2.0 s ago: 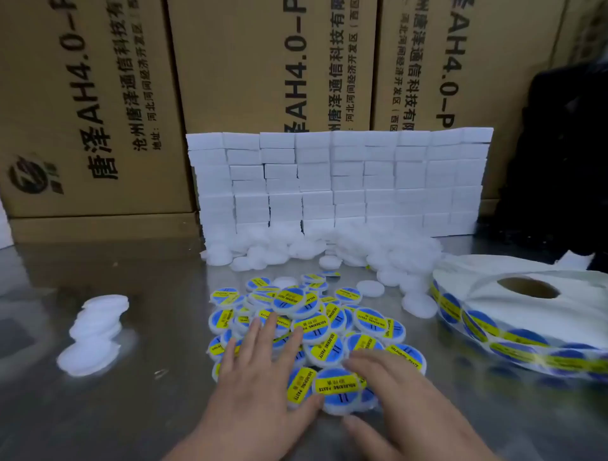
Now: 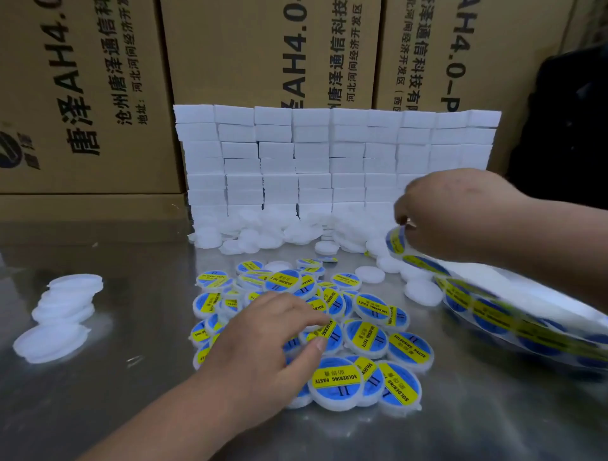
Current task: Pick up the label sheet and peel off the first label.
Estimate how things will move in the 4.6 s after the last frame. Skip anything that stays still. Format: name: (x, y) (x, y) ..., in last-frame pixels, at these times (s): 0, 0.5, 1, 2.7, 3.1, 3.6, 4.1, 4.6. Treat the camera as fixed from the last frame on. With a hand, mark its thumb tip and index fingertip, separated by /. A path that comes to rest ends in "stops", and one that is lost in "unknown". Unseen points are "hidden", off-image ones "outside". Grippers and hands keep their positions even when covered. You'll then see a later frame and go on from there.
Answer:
roll of blue and yellow labels with loose backing strip: (503, 309) (484, 298) (481, 304) (499, 333) (405, 290) hidden hidden hidden
right hand: (405, 212)/(400, 213) (367, 215)/(361, 222) (349, 256)/(358, 238) (477, 173)/(483, 191) (530, 403)/(516, 348) unknown

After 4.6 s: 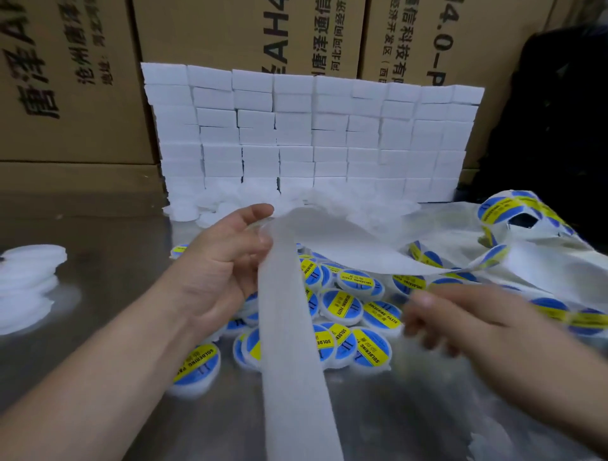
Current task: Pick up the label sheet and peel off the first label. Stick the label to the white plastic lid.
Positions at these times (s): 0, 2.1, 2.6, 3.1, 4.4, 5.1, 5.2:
roll of blue and yellow labels with loose backing strip: hidden (291, 286) (304, 287) (304, 300) (314, 278) (318, 297) (317, 299)
round soldering paste label: hidden (301, 247) (300, 235) (281, 264) (312, 230) stops
white lid with blue and yellow label: hidden hidden hidden hidden hidden (237, 185) (255, 195)

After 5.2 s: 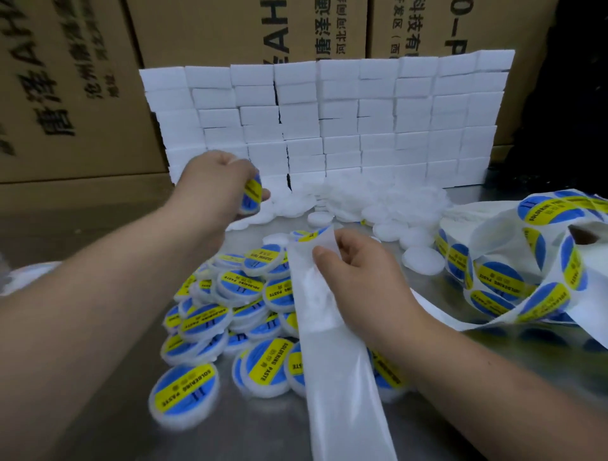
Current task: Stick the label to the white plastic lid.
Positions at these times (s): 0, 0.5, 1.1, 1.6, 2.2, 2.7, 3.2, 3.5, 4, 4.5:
roll of blue and yellow labels with loose backing strip: (323, 309) (326, 328) (325, 336) (333, 322) (339, 332) (363, 318) (340, 357) (349, 353) (362, 324) (343, 309)
round soldering paste label: (312, 234) (296, 246) (288, 259) (242, 231) (292, 252) (327, 214) (260, 276) (277, 258) (340, 207) (329, 201)
white lid with blue and yellow label: (249, 195) (266, 268) (248, 279) (236, 272) (222, 264) (225, 259) (252, 258) (239, 270) (255, 331) (238, 369)
left hand: (252, 165)/(252, 171) (301, 262)/(310, 238) (293, 256)/(294, 258) (219, 220)/(238, 230) (285, 253)/(264, 235) (243, 258)/(254, 239) (247, 230)/(268, 214) (243, 237)/(267, 227) (260, 247)/(274, 232) (246, 219)/(246, 198)
right hand: (314, 241)/(332, 264) (308, 258)/(299, 270) (313, 265)/(280, 275) (317, 247)/(331, 212) (307, 218)/(297, 266) (336, 210)/(326, 225) (272, 268)/(264, 287) (291, 247)/(287, 273) (343, 227)/(331, 212) (334, 240)/(325, 203)

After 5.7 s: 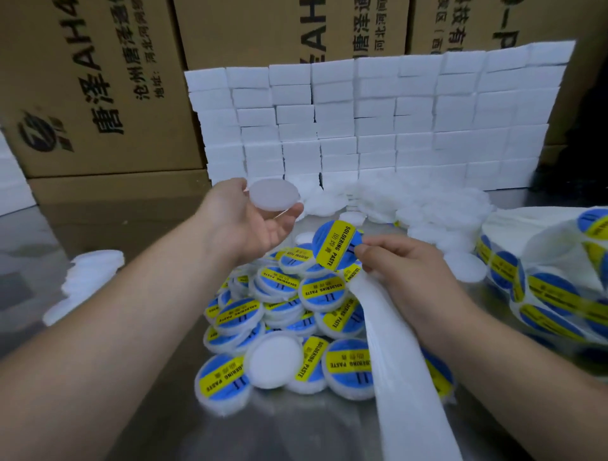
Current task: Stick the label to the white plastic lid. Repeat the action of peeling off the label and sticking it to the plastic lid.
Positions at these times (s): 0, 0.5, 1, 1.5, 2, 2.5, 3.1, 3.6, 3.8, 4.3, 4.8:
roll of blue and yellow labels with loose backing strip: (394, 342) (401, 363) (395, 362) (395, 360) (394, 359) (386, 360) (374, 353) (369, 344) (359, 343) (349, 330) (319, 317)
round soldering paste label: (337, 245) (318, 263) (311, 273) (311, 275) (312, 275) (319, 278) (306, 277) (279, 268) (274, 291) (258, 356) (258, 356)
white plastic lid: (274, 195) (297, 252) (305, 271) (306, 271) (308, 272) (313, 275) (305, 277) (279, 269) (273, 293) (259, 358) (259, 358)
left hand: (252, 185)/(286, 191) (290, 236)/(306, 209) (307, 246)/(320, 229) (309, 251)/(318, 225) (313, 254)/(320, 227) (327, 267)/(339, 237) (306, 258)/(325, 236) (278, 231)/(292, 237) (271, 240)/(279, 241) (304, 241)/(337, 238) (298, 238)/(312, 219)
right hand: (345, 242)/(339, 246) (331, 251)/(325, 262) (326, 258)/(320, 267) (326, 259)/(324, 277) (326, 259)/(324, 276) (327, 258)/(328, 278) (305, 276)/(319, 274) (330, 255)/(318, 275) (320, 280)/(303, 260) (328, 291)/(308, 247) (335, 312)/(298, 323)

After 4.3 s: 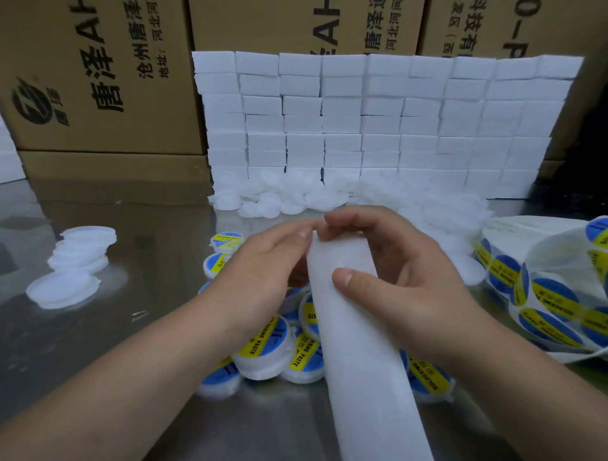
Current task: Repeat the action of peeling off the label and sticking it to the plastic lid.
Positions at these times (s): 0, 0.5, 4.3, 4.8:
roll of blue and yellow labels with loose backing strip: (351, 318) (320, 305) (297, 299) (352, 299)
round soldering paste label: hidden (323, 211) (289, 218) (339, 242)
left hand: (309, 226)/(343, 226) (305, 220)/(320, 204) (277, 196)/(282, 204) (320, 236)/(330, 214)
right hand: (333, 276)/(317, 228) (345, 293)/(303, 303) (333, 244)/(286, 252) (337, 255)/(324, 240)

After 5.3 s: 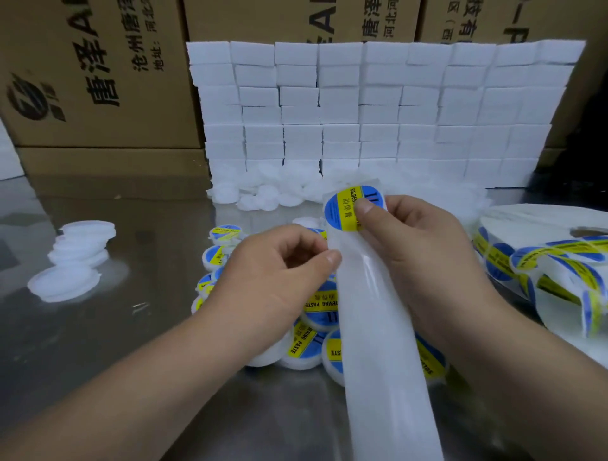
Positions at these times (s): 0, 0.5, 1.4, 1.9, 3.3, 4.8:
roll of blue and yellow labels with loose backing strip: (371, 290) (385, 277) (386, 243) (388, 241) (381, 248) (365, 297)
round soldering paste label: (353, 208) (380, 187) (390, 183) (394, 179) (384, 188) (248, 188)
left hand: (338, 251)/(337, 260) (286, 187)/(296, 191) (292, 221)/(301, 220) (294, 209)/(295, 215) (285, 198)/(269, 202) (227, 183)/(238, 207)
right hand: (340, 201)/(340, 224) (368, 223)/(356, 200) (377, 228)/(372, 179) (380, 221)/(377, 173) (369, 227)/(368, 188) (340, 241)/(346, 179)

